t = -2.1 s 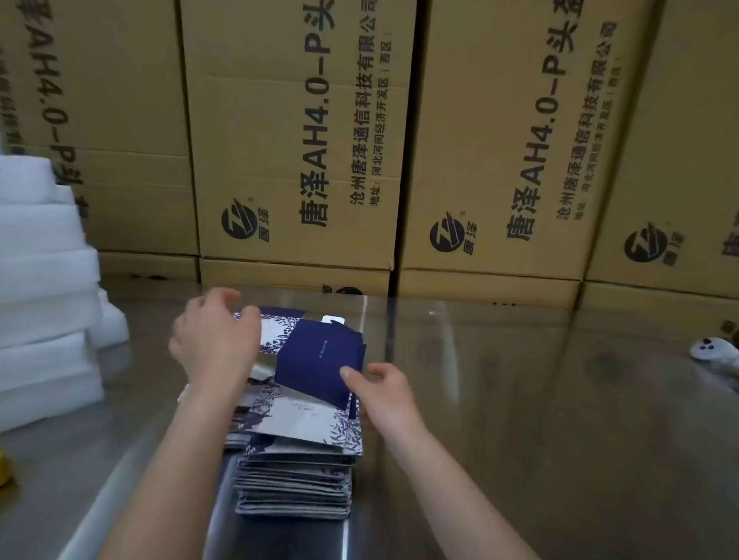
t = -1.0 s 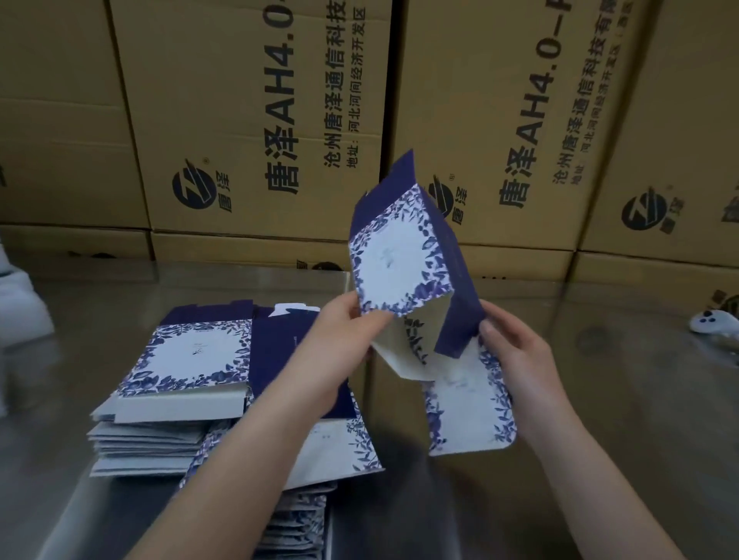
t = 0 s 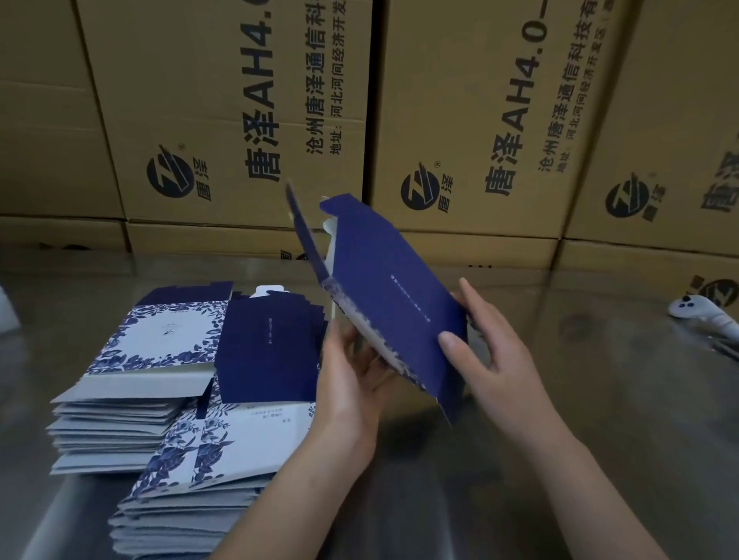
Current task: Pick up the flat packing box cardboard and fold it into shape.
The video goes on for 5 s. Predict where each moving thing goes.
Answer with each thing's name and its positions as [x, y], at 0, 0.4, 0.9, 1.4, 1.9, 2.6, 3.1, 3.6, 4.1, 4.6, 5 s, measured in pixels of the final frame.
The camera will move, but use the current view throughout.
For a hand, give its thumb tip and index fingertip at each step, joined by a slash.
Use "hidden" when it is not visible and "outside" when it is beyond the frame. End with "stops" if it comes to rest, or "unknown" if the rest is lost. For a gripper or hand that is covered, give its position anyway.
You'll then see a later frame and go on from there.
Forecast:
navy and white floral cardboard box: [387, 300] [366, 331] [380, 338] [391, 308] [412, 294] [441, 287] [451, 304] [443, 303] [444, 302] [430, 309] [409, 320]
left hand: [344, 313]/[377, 309] [355, 328]/[401, 324] [360, 364]/[445, 384] unknown
right hand: [442, 333]/[460, 272] [431, 357]/[416, 302] [390, 361]/[389, 310] [406, 350]/[412, 286] [451, 328]/[468, 266] [505, 314]/[451, 275] [545, 309]/[501, 294] [526, 313]/[494, 298] [520, 320]/[493, 299] [486, 322]/[470, 285] [460, 329]/[459, 281]

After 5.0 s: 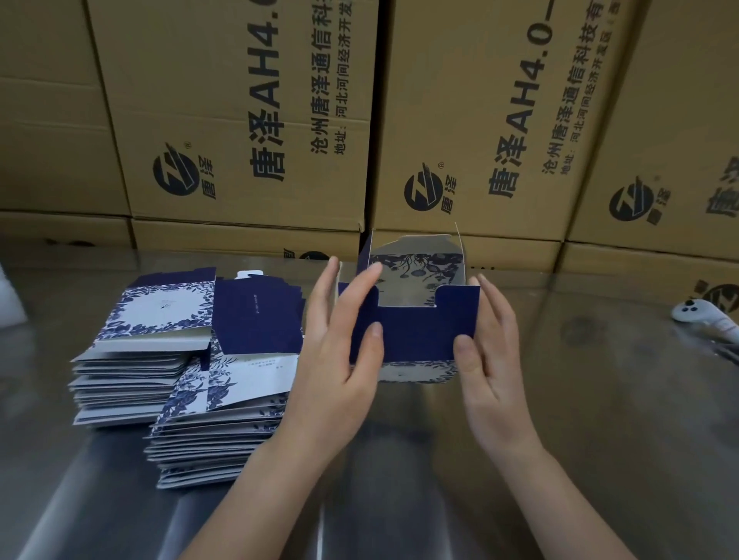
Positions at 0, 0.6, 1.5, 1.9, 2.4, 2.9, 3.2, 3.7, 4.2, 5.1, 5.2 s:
navy and white floral cardboard box: [410, 318] [404, 321] [408, 330] [421, 344] [434, 346] [430, 350] [428, 352] [428, 352] [416, 346] [407, 350] [406, 349]
left hand: [380, 322]/[391, 265] [382, 331]/[366, 270] [367, 348]/[357, 284] [372, 353]/[380, 296] [387, 357]/[402, 311] [385, 353]/[412, 319] [385, 354]/[407, 320] [394, 359]/[401, 322] [382, 349]/[386, 319] [391, 361]/[365, 316] [390, 361]/[364, 316]
right hand: [460, 327]/[460, 280] [452, 333]/[448, 290] [449, 344]/[473, 316] [454, 335]/[442, 303] [489, 329]/[471, 281] [497, 334]/[461, 288] [482, 325]/[464, 286] [452, 343]/[476, 298] [425, 356]/[419, 319] [411, 369]/[438, 312] [410, 368]/[439, 313]

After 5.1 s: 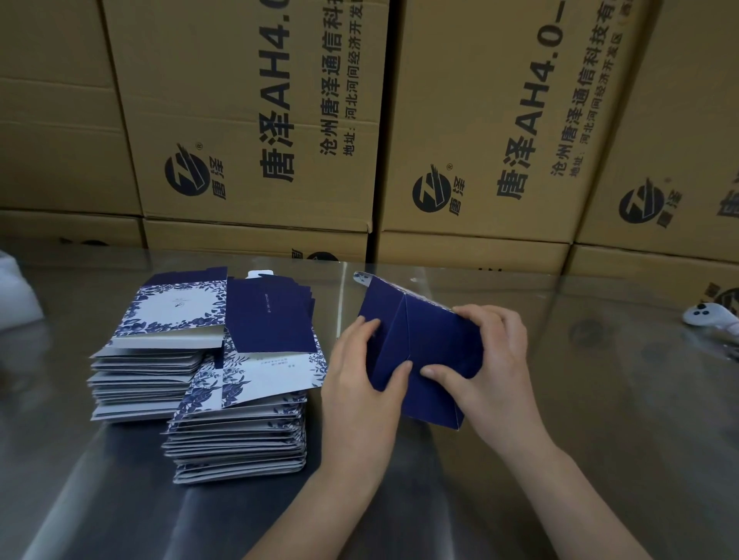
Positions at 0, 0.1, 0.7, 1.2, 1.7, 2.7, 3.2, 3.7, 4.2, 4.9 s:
navy and white floral cardboard box: [419, 350] [419, 349] [418, 352] [418, 353] [420, 350] [432, 354] [428, 344] [417, 299] [425, 304] [442, 346]
left hand: [404, 361]/[378, 316] [402, 361]/[377, 316] [400, 361]/[378, 315] [400, 361]/[378, 318] [420, 374]/[384, 303] [426, 384]/[386, 309] [424, 368]/[382, 305] [436, 380]/[422, 320] [364, 324]/[312, 294] [433, 391]/[360, 293]
right hand: [423, 369]/[450, 313] [422, 368]/[451, 314] [418, 368]/[455, 317] [422, 363]/[445, 310] [427, 361]/[449, 310] [437, 347]/[458, 307] [436, 346]/[458, 290] [461, 323]/[468, 298] [499, 320]/[473, 305] [484, 327]/[467, 316]

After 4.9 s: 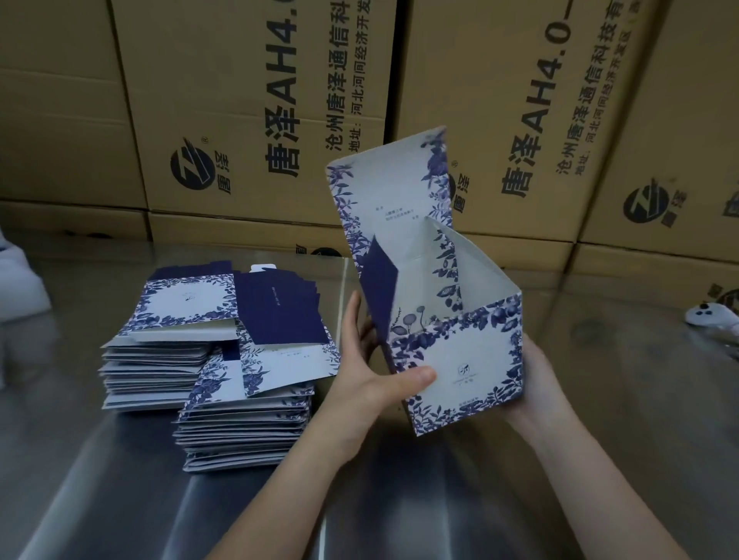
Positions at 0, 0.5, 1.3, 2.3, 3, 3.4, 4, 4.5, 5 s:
navy and white floral cardboard box: [448, 341] [431, 339] [441, 330] [440, 342] [427, 341] [426, 339] [430, 342] [430, 356] [433, 366]
left hand: [440, 384]/[368, 287] [458, 406]/[364, 299] [453, 396]/[402, 342] [390, 362]/[379, 313] [378, 361]/[363, 307] [384, 355]/[361, 298] [383, 322]/[369, 258] [387, 321]/[376, 266] [395, 330]/[386, 278]
right hand: [489, 323]/[472, 312] [491, 343]/[458, 340] [398, 360]/[410, 302] [384, 347]/[383, 357] [372, 354]/[374, 347] [368, 341]/[372, 354] [515, 313]/[491, 287] [462, 322]/[457, 288] [462, 326]/[470, 273]

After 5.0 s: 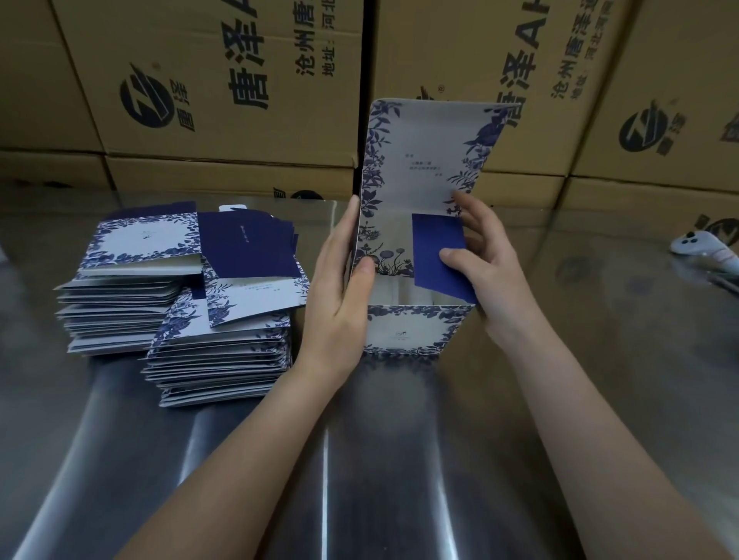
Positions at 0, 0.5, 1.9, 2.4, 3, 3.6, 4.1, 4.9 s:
navy and white floral cardboard box: [411, 291] [409, 295] [398, 306] [402, 306] [398, 300] stops
left hand: [368, 253]/[356, 196] [383, 261]/[380, 212] [350, 274]/[386, 236] [398, 282]/[394, 253] [383, 272]/[388, 253] [382, 276]/[393, 261] [387, 276]/[392, 265] [371, 274]/[370, 267]
right hand: [442, 251]/[451, 192] [444, 250]/[464, 176] [456, 236]/[430, 235] [451, 248]/[432, 243] [425, 281]/[425, 249] [420, 284]/[420, 250] [417, 279]/[414, 261] [427, 277]/[424, 256]

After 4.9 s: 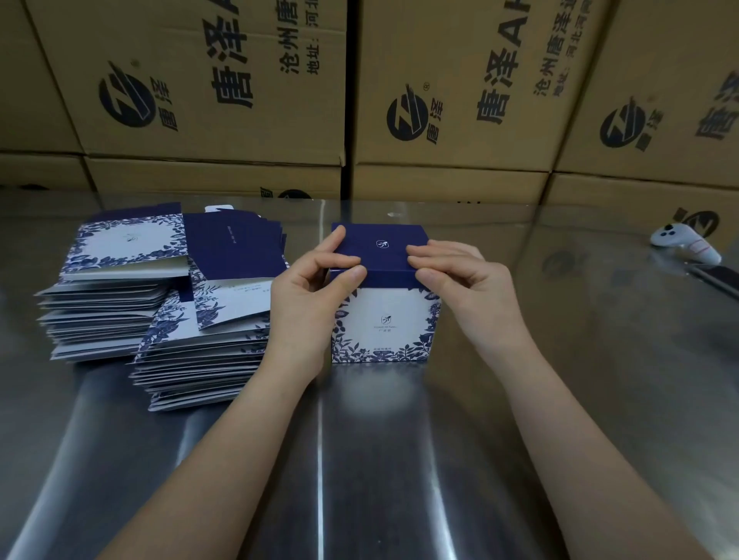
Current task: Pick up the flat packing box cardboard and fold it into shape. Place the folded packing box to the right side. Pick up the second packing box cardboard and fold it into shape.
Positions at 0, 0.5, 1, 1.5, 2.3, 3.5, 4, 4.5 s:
navy and white floral cardboard box: [385, 296] [385, 294] [388, 287] [452, 254] [464, 221] stops
navy and white floral cardboard box: [195, 256] [195, 256] [195, 256] [195, 256] [195, 256] [263, 261] [318, 276] [364, 250]
left hand: [360, 273]/[359, 266] [353, 267]/[359, 256] [362, 276]/[368, 237] [387, 312]/[409, 307] [310, 275]/[316, 251] [373, 320]/[377, 311] [452, 338]/[434, 345] [314, 249]/[304, 209]
right hand: [415, 274]/[412, 254] [424, 273]/[420, 249] [399, 275]/[395, 257] [467, 233]/[464, 219] [426, 252]/[428, 202] [400, 272]/[360, 285] [400, 285]/[378, 281] [439, 264]/[416, 246]

